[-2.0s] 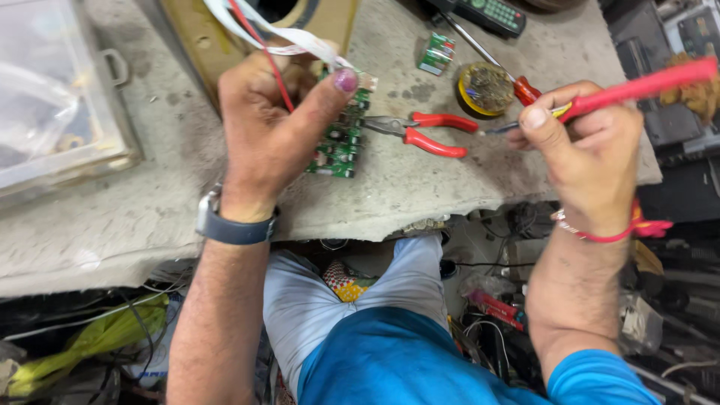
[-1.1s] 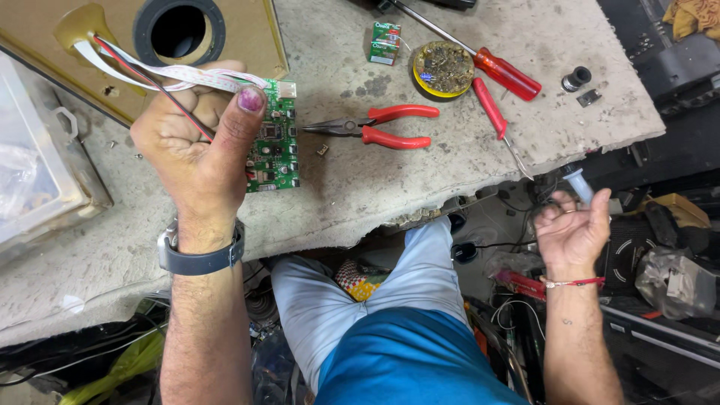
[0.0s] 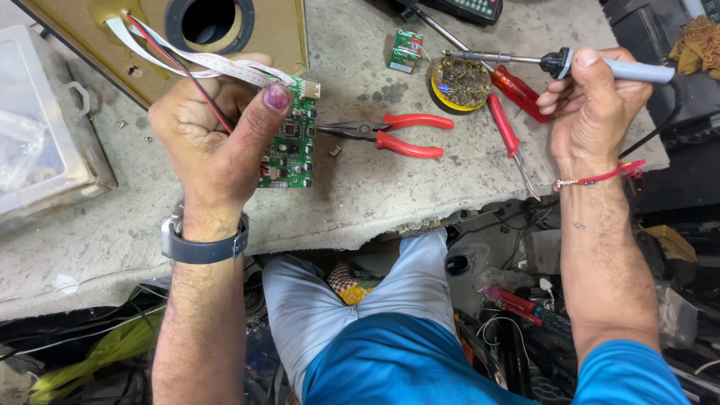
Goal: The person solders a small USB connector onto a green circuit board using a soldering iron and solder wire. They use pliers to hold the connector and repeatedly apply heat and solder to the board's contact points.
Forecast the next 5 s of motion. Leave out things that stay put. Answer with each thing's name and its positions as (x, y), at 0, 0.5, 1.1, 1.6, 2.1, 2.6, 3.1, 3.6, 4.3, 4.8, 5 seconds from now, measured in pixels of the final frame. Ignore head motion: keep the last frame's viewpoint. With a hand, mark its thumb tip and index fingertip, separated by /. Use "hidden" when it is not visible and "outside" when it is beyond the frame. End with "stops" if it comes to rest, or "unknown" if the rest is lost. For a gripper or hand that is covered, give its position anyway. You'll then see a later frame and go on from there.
soldering iron with pale blue handle: (559, 63) (540, 71) (534, 70) (531, 66) (531, 62) (528, 63) (522, 60) (573, 82) (274, 221) (283, 192) (307, 179)
left hand: (280, 92)/(264, 76) (286, 90)/(269, 70) (283, 97)/(269, 70) (282, 96)/(265, 68) (281, 101)/(266, 73) (281, 104)/(266, 72) (279, 106)/(266, 74) (285, 99)/(277, 77) (279, 89)/(277, 85) (279, 90)/(275, 109) (280, 88)/(280, 105)
right hand: (588, 54)/(584, 69) (573, 67)/(573, 85) (571, 67)/(570, 83) (570, 67)/(569, 81) (571, 65)/(569, 78) (570, 64)/(568, 75) (567, 60)/(564, 71) (643, 77)/(627, 97) (511, 111)/(509, 92) (490, 103)/(511, 84) (493, 108)/(522, 85)

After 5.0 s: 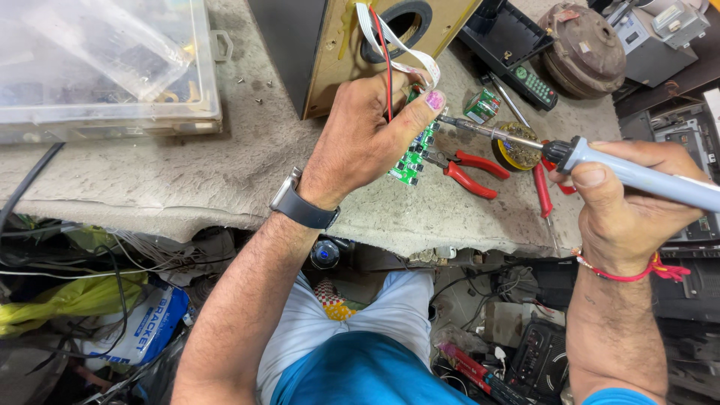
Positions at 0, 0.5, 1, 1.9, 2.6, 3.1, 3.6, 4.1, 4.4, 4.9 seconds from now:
green circuit board: (416, 146) (419, 129) (417, 127) (424, 127) (423, 127) (422, 130) (424, 128) (420, 124) (417, 121) (416, 120)
soldering iron with pale blue handle: (567, 155) (561, 177) (559, 179) (562, 179) (544, 187) (582, 197) (558, 192) (567, 168) (566, 151) (557, 154)
left hand: (435, 100)/(414, 113) (436, 140)/(418, 118) (433, 137)/(418, 123) (433, 142)/(429, 44) (427, 142)/(434, 51) (426, 143)/(432, 60) (425, 140)/(431, 53) (425, 137)/(429, 51) stops
right hand: (587, 169)/(601, 162) (564, 190)/(591, 178) (563, 192)/(589, 179) (567, 191)/(588, 181) (542, 204)/(571, 186) (589, 215)/(608, 198) (556, 207)/(589, 189) (574, 188)/(599, 176) (572, 173)/(603, 158) (561, 176)/(597, 162)

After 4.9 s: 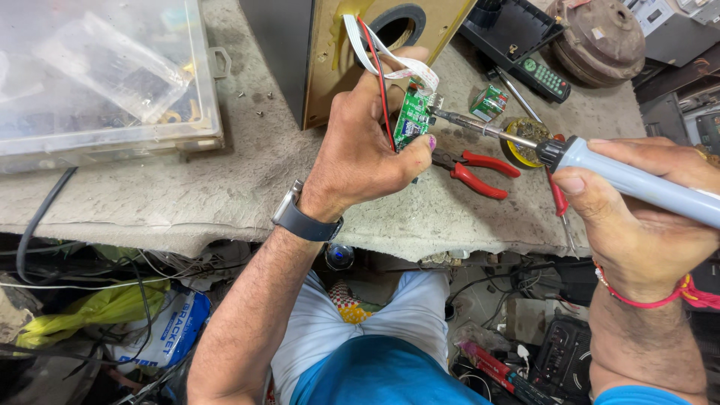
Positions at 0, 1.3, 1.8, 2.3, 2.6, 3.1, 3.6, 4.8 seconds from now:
green circuit board: (412, 126) (414, 122) (418, 123) (419, 124) (425, 130) (404, 141) (358, 143) (371, 144)
soldering iron with pale blue handle: (561, 154) (563, 155) (580, 151) (626, 182) (652, 195) (646, 170) (603, 156) (660, 174)
left hand: (421, 138)/(419, 53) (421, 137)/(424, 49) (425, 135)/(425, 60) (424, 134)/(427, 74) (429, 143)/(434, 84) (419, 140)/(395, 80) (345, 188)/(274, 136) (482, 133)/(477, 102)
right hand: (566, 177)/(604, 161) (561, 173)/(597, 159) (585, 160)/(609, 156) (636, 204)/(666, 192) (675, 225)/(676, 205) (685, 178)/(661, 181) (636, 162)/(615, 164) (587, 204)/(648, 176)

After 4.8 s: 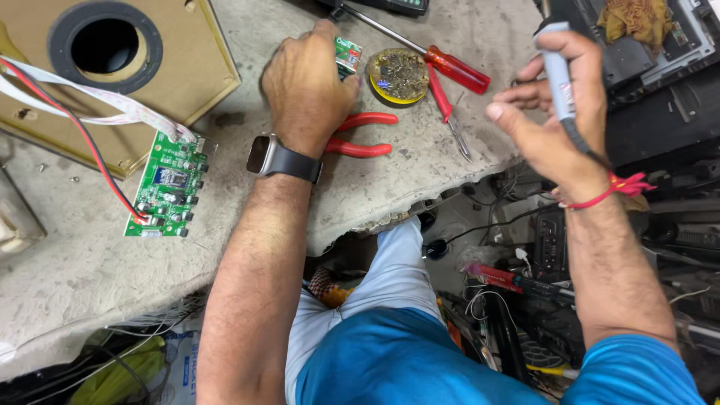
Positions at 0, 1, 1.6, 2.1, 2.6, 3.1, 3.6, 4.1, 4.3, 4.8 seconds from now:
soldering iron with pale blue handle: (554, 39) (430, 19) (423, 2) (524, 38) (516, 102) (516, 111) (514, 114) (515, 111) (513, 111) (503, 109)
red-handled tweezers: (447, 111) (485, 95) (485, 94) (456, 76) stops
small green box of solder wire: (347, 57) (373, 70) (368, 68) (337, 56) hidden hidden hidden hidden hidden hidden
left hand: (355, 76)/(330, 44) (379, 97)/(362, 50) (374, 90)/(357, 48) (348, 85)/(315, 28) (362, 62)/(365, 60) (363, 75)/(368, 67) (367, 73)/(368, 64) stops
right hand: (492, 108)/(542, 47) (390, 84)/(416, 44) (405, 67)/(413, 27) (473, 88)/(519, 46) (536, 118)/(541, 105) (546, 124)/(539, 112) (547, 123)/(539, 112) (548, 123)/(538, 111) (545, 122)/(537, 111) (537, 121)/(527, 108)

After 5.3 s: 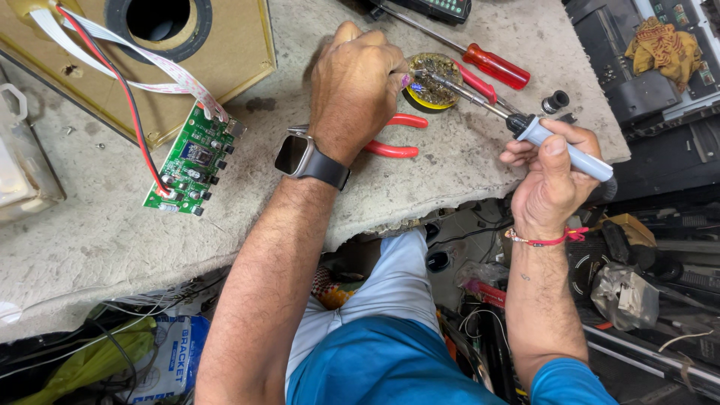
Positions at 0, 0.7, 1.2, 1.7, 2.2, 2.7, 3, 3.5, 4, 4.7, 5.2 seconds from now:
green circuit board: (195, 160) (195, 160) (211, 146) (225, 158) (234, 163) (240, 159) (239, 160) (238, 161) (238, 160) (238, 161) (242, 166)
soldering iron with pale blue handle: (525, 126) (546, 102) (589, 104) (628, 24) outside outside outside outside (386, 4) outside outside
left hand: (404, 77)/(405, 72) (383, 127)/(363, 60) (224, 187)/(129, 130) (221, 196)/(188, 157) (220, 204)/(181, 170) (227, 199)/(183, 168) (226, 199)/(182, 169) (223, 201)/(179, 171) (221, 199)/(177, 173) (224, 200)/(175, 173) (225, 200)/(183, 171)
right hand: (561, 141)/(551, 125) (572, 125)/(550, 116) (590, 133)/(596, 116) (675, 46)/(624, 56) outside outside outside outside outside outside outside/(613, 9)

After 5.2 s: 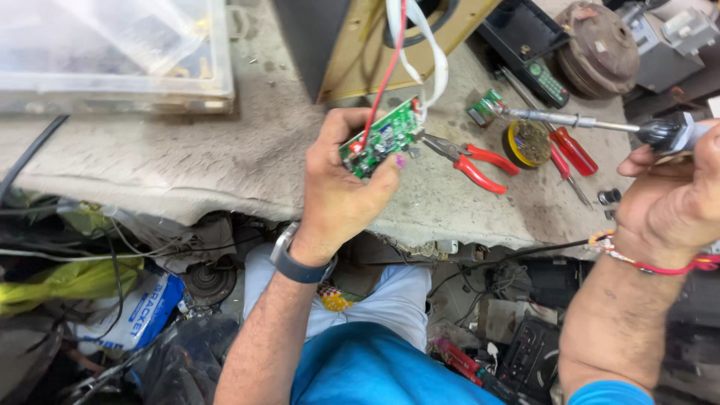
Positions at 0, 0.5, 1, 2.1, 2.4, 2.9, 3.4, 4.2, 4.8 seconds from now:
soldering iron with pale blue handle: (673, 134) (571, 238) (642, 230) (579, 95) (577, 95) (590, 93) (590, 102) (578, 106) (568, 136)
left hand: (394, 155)/(377, 119) (409, 149)/(364, 94) (410, 160)/(394, 121) (402, 167)/(392, 133) (402, 166)/(391, 132) (404, 166)/(394, 132) (403, 164)/(392, 128) (406, 165)/(391, 124) (400, 163)/(387, 127)
right hand: (708, 140)/(677, 149) (554, 250)/(586, 246) (667, 268)/(642, 239) (626, 71)/(591, 108) (624, 69)/(599, 92) (637, 70)/(597, 108) (639, 80)/(599, 118) (631, 82)/(601, 113) (621, 119)/(595, 134)

